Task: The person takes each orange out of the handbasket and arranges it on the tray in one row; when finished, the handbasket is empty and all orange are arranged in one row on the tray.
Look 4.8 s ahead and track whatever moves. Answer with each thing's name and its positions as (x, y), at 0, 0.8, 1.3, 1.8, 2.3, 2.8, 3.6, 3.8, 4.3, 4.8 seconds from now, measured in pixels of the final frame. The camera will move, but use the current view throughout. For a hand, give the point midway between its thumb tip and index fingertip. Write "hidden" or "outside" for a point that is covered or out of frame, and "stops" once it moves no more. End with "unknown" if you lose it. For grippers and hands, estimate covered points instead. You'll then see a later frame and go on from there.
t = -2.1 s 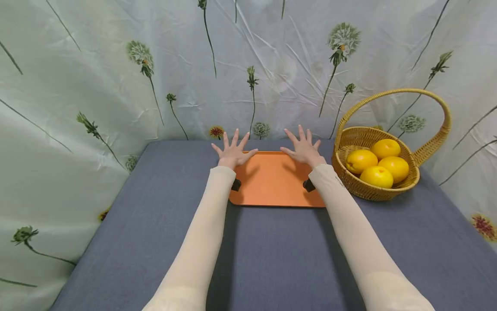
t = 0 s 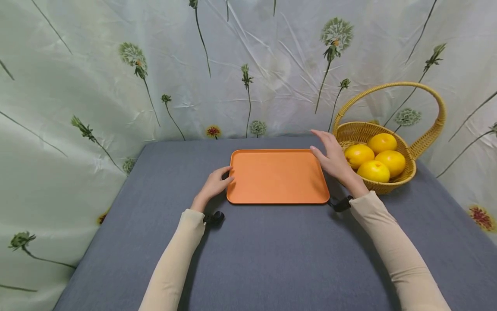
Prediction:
yellow-orange orange: (374, 173) (374, 173) (374, 173) (370, 171) (369, 170) (365, 167) (366, 165) (369, 163) (370, 158) (367, 155)
left hand: (230, 171) (230, 181) (229, 182) unknown
right hand: (310, 138) (362, 145) (378, 151) (371, 167) (366, 167) (360, 165) (368, 157) (372, 154) (377, 149) (376, 147)

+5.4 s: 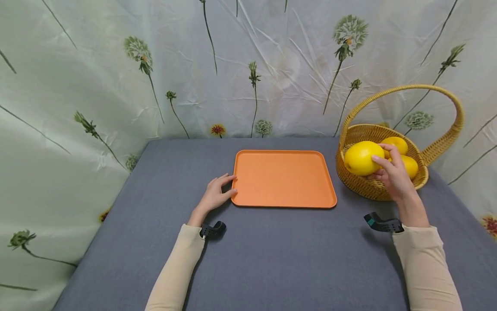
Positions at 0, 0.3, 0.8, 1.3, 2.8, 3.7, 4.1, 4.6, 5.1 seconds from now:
yellow-orange orange: (364, 159) (345, 161) (319, 160) (298, 162) (254, 157) (246, 152) stops
right hand: (376, 151) (354, 152) (325, 153) (299, 153) (251, 148) (246, 145) (246, 144) (247, 146) (251, 146)

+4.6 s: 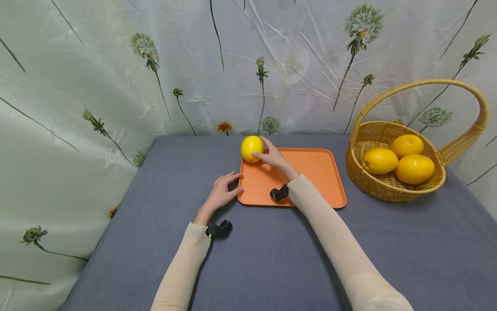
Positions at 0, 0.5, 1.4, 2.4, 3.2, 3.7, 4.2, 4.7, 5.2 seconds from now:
right hand: (254, 144) (258, 144) (283, 145) (327, 144) (374, 141) (393, 145) (390, 152) (381, 151) (374, 153)

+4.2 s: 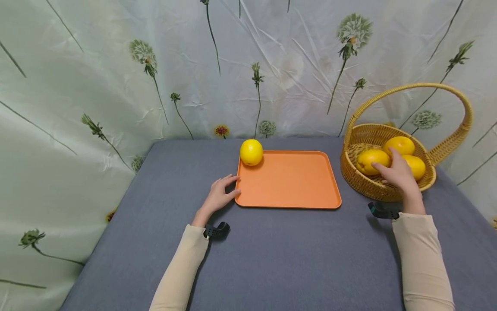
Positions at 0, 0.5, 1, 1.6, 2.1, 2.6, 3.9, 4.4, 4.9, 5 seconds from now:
orange: (374, 162) (371, 162) (369, 161) (369, 157) (372, 150) (373, 145) (359, 142) (346, 141) (327, 143) (322, 144)
right hand: (382, 153) (373, 152) (367, 154) (369, 149) (374, 144) (376, 140) (363, 138) (350, 138) (328, 140) (324, 140)

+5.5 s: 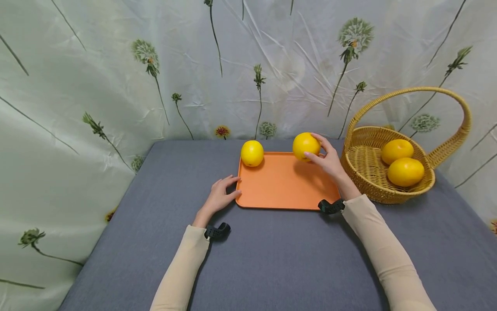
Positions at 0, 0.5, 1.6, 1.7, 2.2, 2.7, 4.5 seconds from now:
orange: (306, 147) (292, 151) (271, 156) stops
right hand: (308, 142) (292, 145) (269, 151) (270, 151) (273, 150) (277, 151) (349, 153)

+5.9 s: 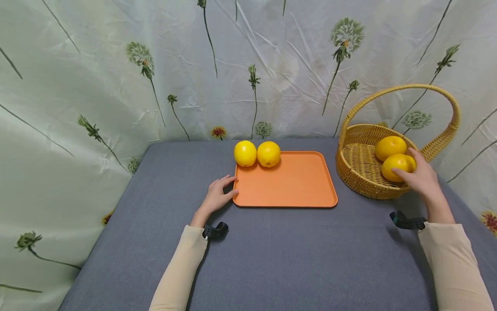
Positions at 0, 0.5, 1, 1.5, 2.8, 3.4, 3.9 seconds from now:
orange: (398, 168) (392, 164) (387, 162) (384, 160) (380, 158) (373, 154) (368, 151)
right hand: (403, 156) (395, 157) (385, 160) (380, 159) (380, 151) (376, 148) (371, 145)

